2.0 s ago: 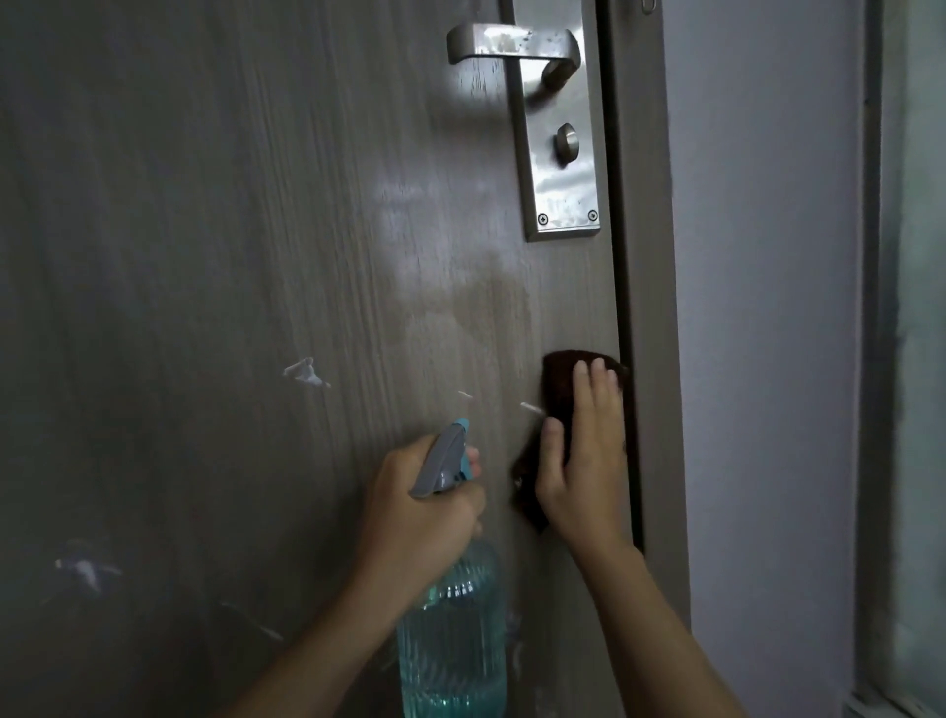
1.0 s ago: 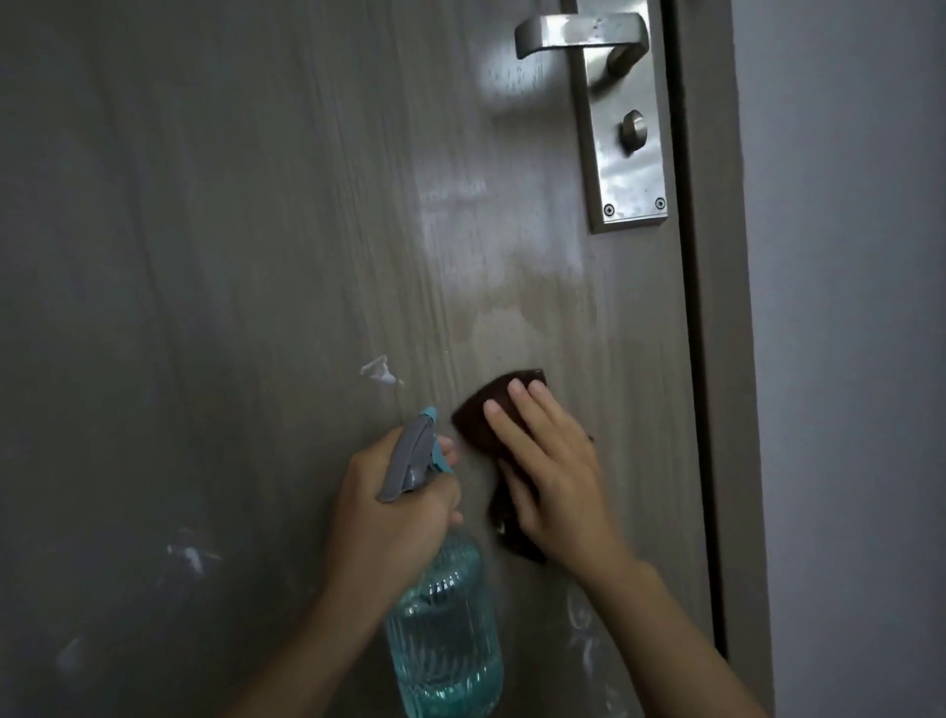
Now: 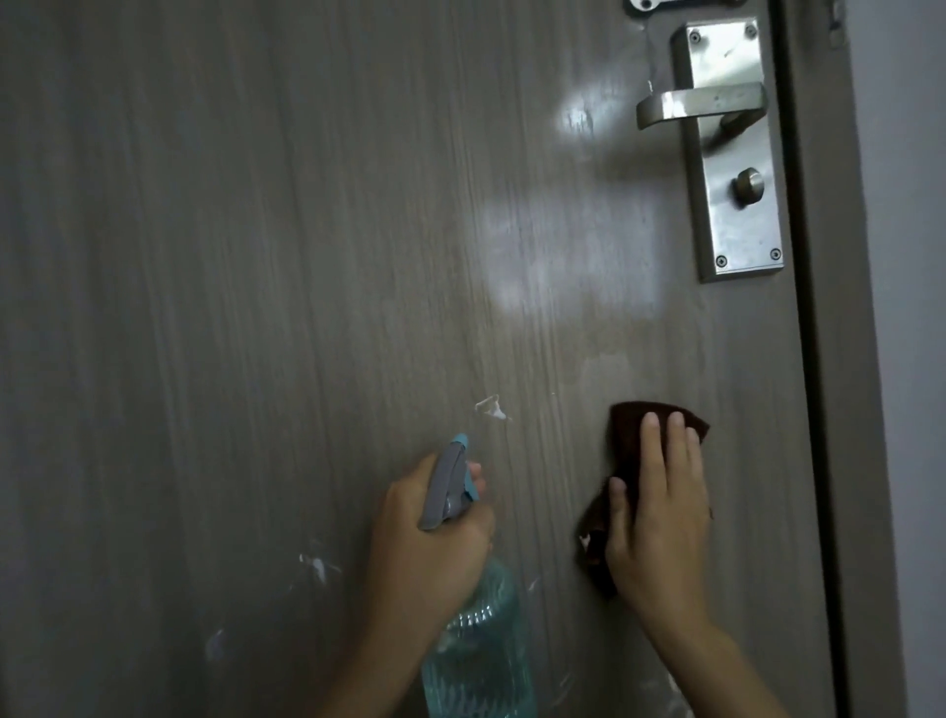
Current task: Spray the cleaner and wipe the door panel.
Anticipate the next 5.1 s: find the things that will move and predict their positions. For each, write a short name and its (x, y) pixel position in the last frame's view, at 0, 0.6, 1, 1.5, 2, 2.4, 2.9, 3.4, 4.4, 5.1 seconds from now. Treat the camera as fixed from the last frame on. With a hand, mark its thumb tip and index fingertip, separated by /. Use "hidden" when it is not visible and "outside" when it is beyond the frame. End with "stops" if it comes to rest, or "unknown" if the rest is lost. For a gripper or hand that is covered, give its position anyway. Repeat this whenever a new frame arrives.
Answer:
teal spray bottle: (479, 614) (401, 676) (378, 629) (347, 675) (314, 682) outside outside outside outside outside
dark brown cloth: (633, 477) (532, 408) (489, 438) (468, 416) (403, 455) (383, 355) (379, 463) (379, 454) (246, 629) (147, 616)
left hand: (480, 506)/(493, 476) (400, 549)/(407, 527) (378, 505)/(391, 484) (355, 542)/(355, 520) (313, 546)/(308, 531) (286, 618)/(298, 591) (276, 691)/(283, 676) (282, 667)/(277, 676) (106, 670)/(121, 644) outside/(17, 677)
right hand: (621, 475)/(654, 418) (529, 404)/(531, 341) (490, 439)/(470, 383) (460, 415)/(450, 350) (405, 459)/(370, 409) (368, 348)/(368, 286) (380, 462)/(355, 407) (380, 451)/(371, 390) (253, 640)/(246, 567) (157, 655)/(150, 562)

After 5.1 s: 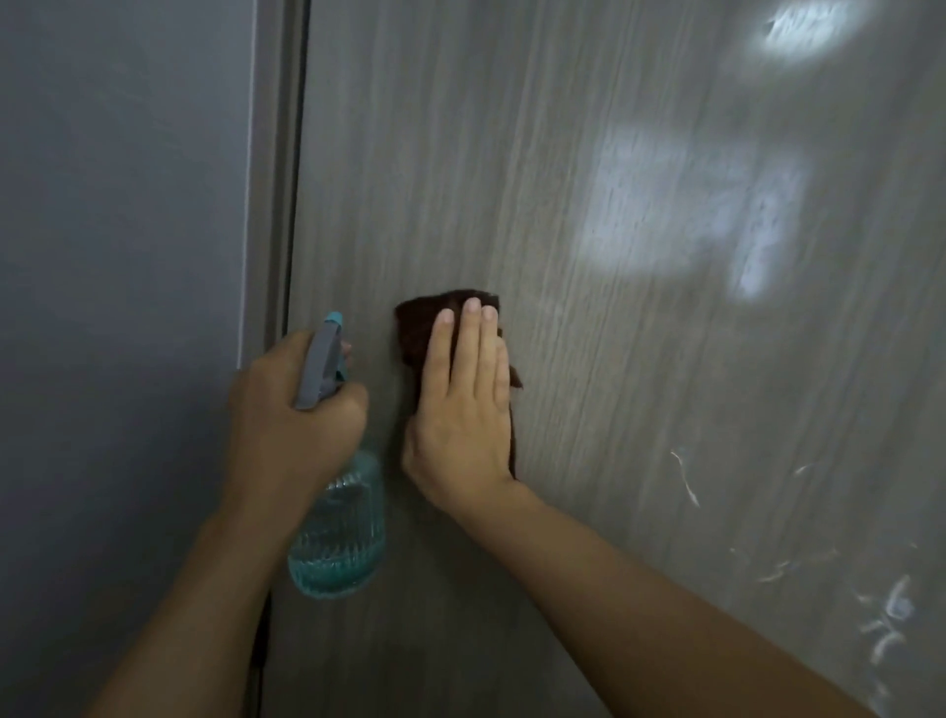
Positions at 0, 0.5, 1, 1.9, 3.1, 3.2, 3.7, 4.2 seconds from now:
teal spray bottle: (343, 493) (315, 510) (296, 511) (292, 504) (655, 636) (667, 642) (815, 715) outside
dark brown cloth: (436, 363) (507, 416) (465, 422) (333, 378) (938, 464) outside outside outside
left hand: (345, 390)/(355, 366) (323, 394)/(338, 371) (301, 397)/(309, 393) (300, 380)/(305, 389) (666, 523)/(663, 525) (675, 521)/(673, 534) (815, 584)/(850, 601) (867, 661)/(885, 670)
right hand: (429, 402)/(458, 312) (488, 426)/(526, 351) (457, 425)/(487, 354) (320, 382)/(346, 303) (927, 457)/outside outside outside outside

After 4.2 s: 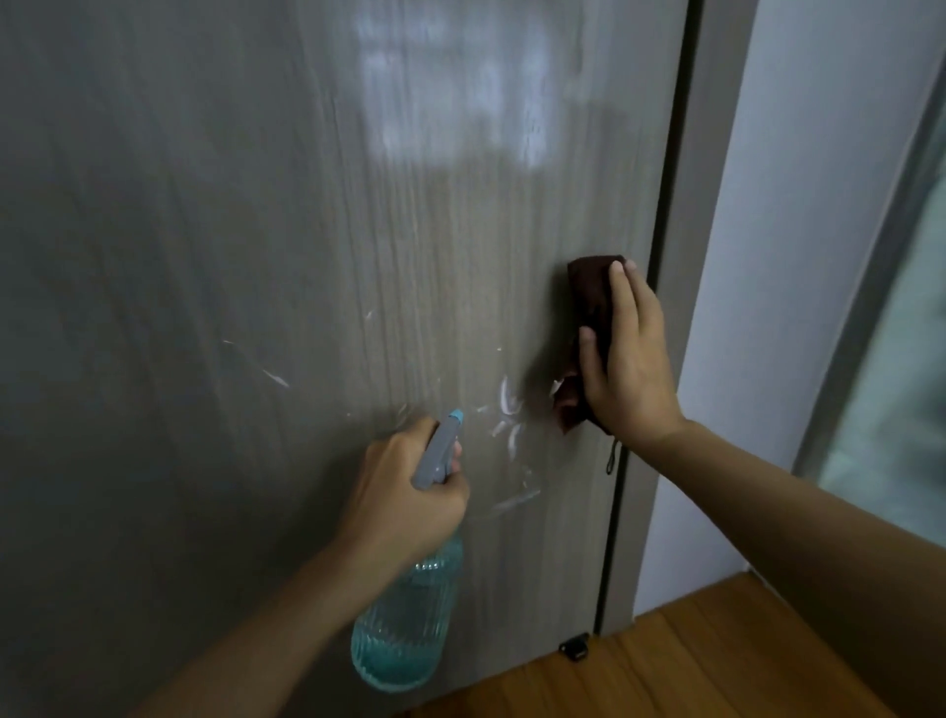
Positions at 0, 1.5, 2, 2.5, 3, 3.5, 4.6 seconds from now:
teal spray bottle: (417, 577) (201, 501) (56, 520) (89, 515) (112, 517) (194, 499) (241, 500)
dark brown cloth: (587, 333) (456, 262) (197, 403) (410, 267) (235, 403) (506, 294) (490, 304)
left hand: (450, 466)/(452, 468) (217, 390)/(221, 341) (84, 390)/(84, 345) (106, 394)/(120, 362) (136, 402)/(141, 364) (208, 388)/(219, 349) (258, 396)/(269, 358)
right hand: (587, 329)/(620, 267) (438, 253)/(499, 194) (209, 420)/(178, 358) (402, 261)/(459, 205) (223, 417)/(226, 346) (495, 268)/(550, 224) (473, 305)/(534, 256)

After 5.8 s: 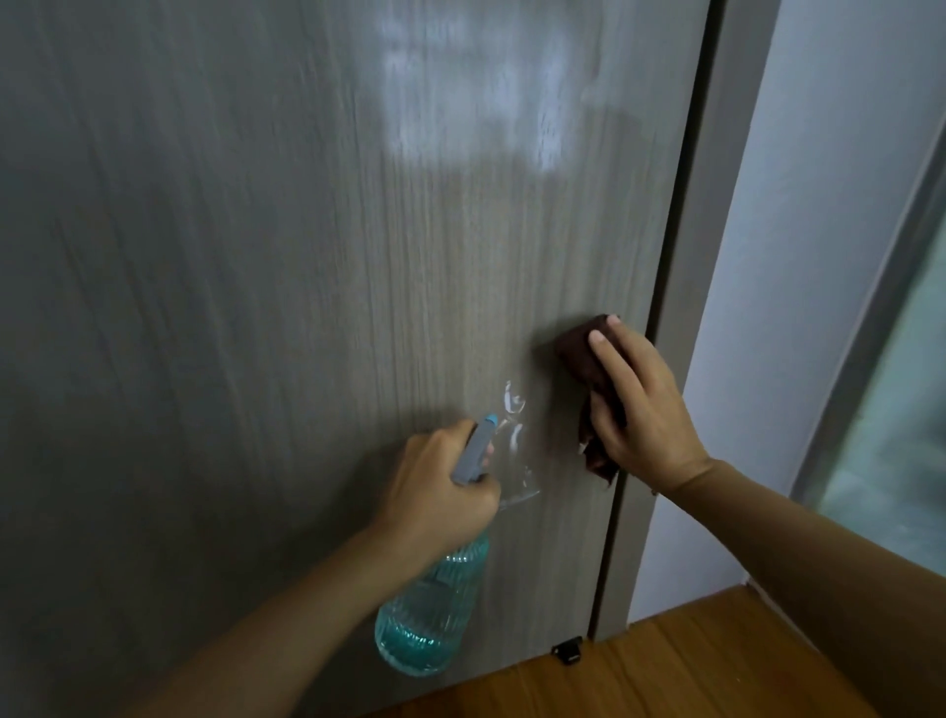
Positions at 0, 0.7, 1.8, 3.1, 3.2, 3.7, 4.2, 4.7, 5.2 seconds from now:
teal spray bottle: (440, 570) (452, 572) (405, 521) (313, 568) (293, 573) (242, 590) (201, 584) (271, 560) (266, 553)
dark brown cloth: (594, 388) (592, 353) (513, 373) (523, 414) (532, 401) (523, 497) (306, 516) (567, 465) (523, 483)
left hand: (476, 476)/(484, 469) (482, 480)/(489, 476) (429, 436)/(440, 412) (344, 470)/(356, 446) (323, 477)/(338, 449) (272, 492)/(290, 452) (238, 482)/(249, 433) (299, 473)/(313, 425) (295, 458)/(309, 412)
right hand: (595, 386)/(599, 330) (589, 352)/(609, 299) (504, 381)/(534, 325) (510, 415)/(541, 365) (522, 399)/(555, 347) (505, 493)/(553, 451) (299, 524)/(307, 472) (561, 459)/(598, 418) (508, 488)/(553, 447)

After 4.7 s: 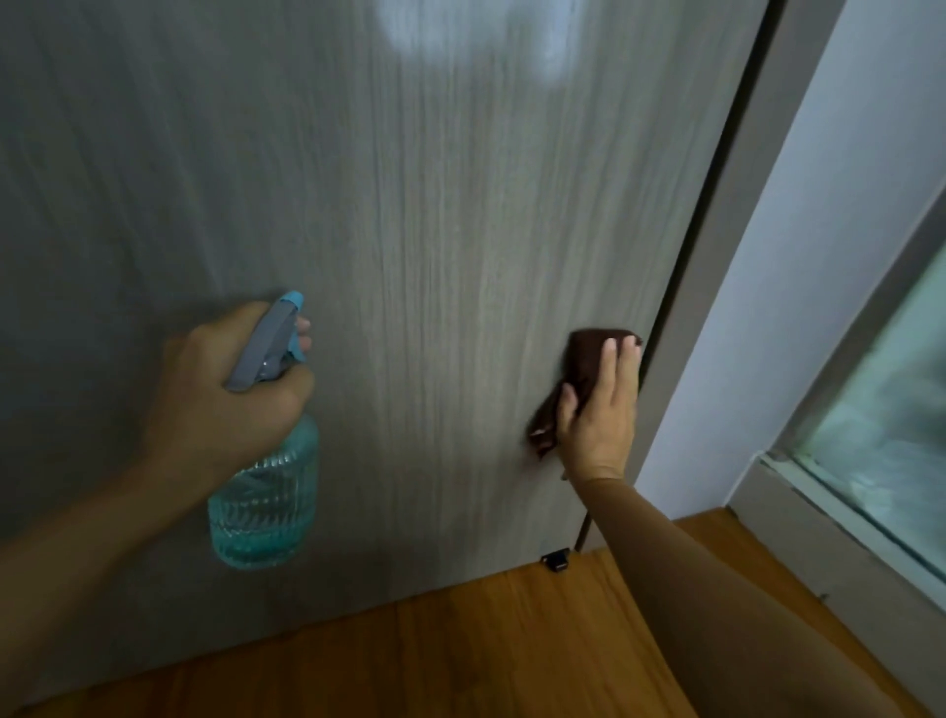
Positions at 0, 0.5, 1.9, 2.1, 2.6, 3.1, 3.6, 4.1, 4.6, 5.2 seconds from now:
teal spray bottle: (269, 466) (263, 458) outside outside outside (143, 380) (235, 399) (267, 378) (236, 241) outside
dark brown cloth: (579, 385) (533, 401) outside outside (105, 398) (439, 350) (487, 326) (416, 336) (386, 214) outside
left hand: (295, 377)/(310, 323) (291, 359)/(306, 309) outside outside outside (147, 240)/(167, 188) (247, 286)/(267, 231) (280, 270)/(294, 207) (261, 132)/(272, 56) outside
right hand: (574, 379)/(617, 337) (516, 406)/(567, 366) outside outside (111, 399)/(119, 315) (425, 345)/(483, 287) (491, 322)/(529, 273) (407, 280)/(423, 238) (314, 126)/(350, 163) outside

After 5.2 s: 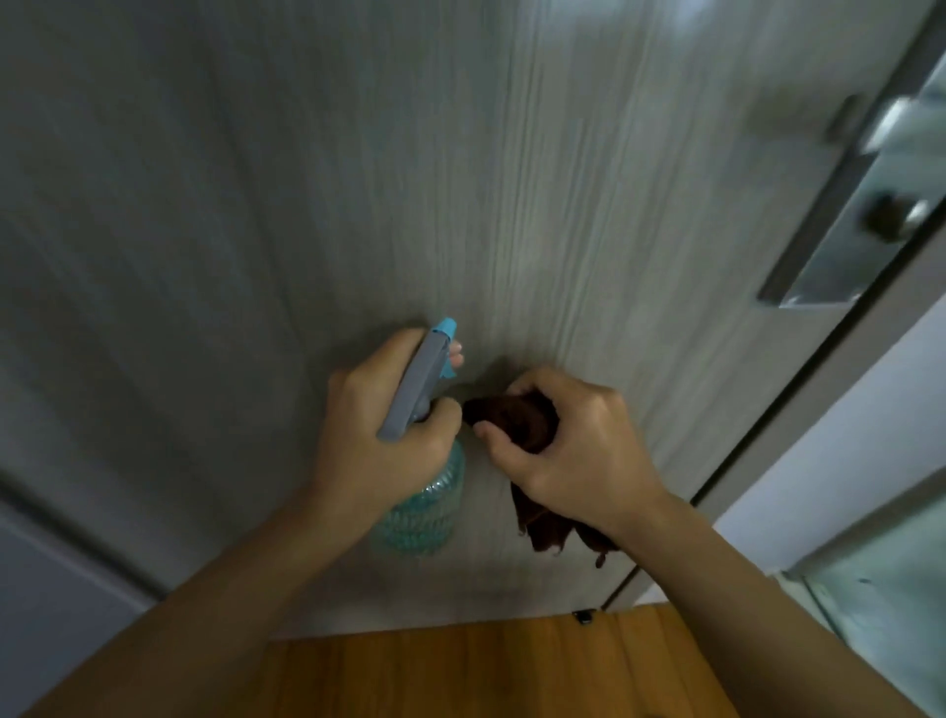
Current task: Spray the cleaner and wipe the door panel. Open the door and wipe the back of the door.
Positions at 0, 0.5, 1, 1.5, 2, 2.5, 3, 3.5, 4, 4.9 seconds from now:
teal spray bottle: (424, 489) (356, 158) hidden hidden hidden hidden hidden hidden hidden hidden
dark brown cloth: (535, 452) (686, 97) outside outside outside outside outside hidden hidden hidden
left hand: (437, 392)/(451, 353) outside unknown
right hand: (483, 421)/(507, 402) outside/(588, 37) outside outside/(881, 41) (899, 206)/(836, 152) (858, 313)/(816, 230) outside unknown

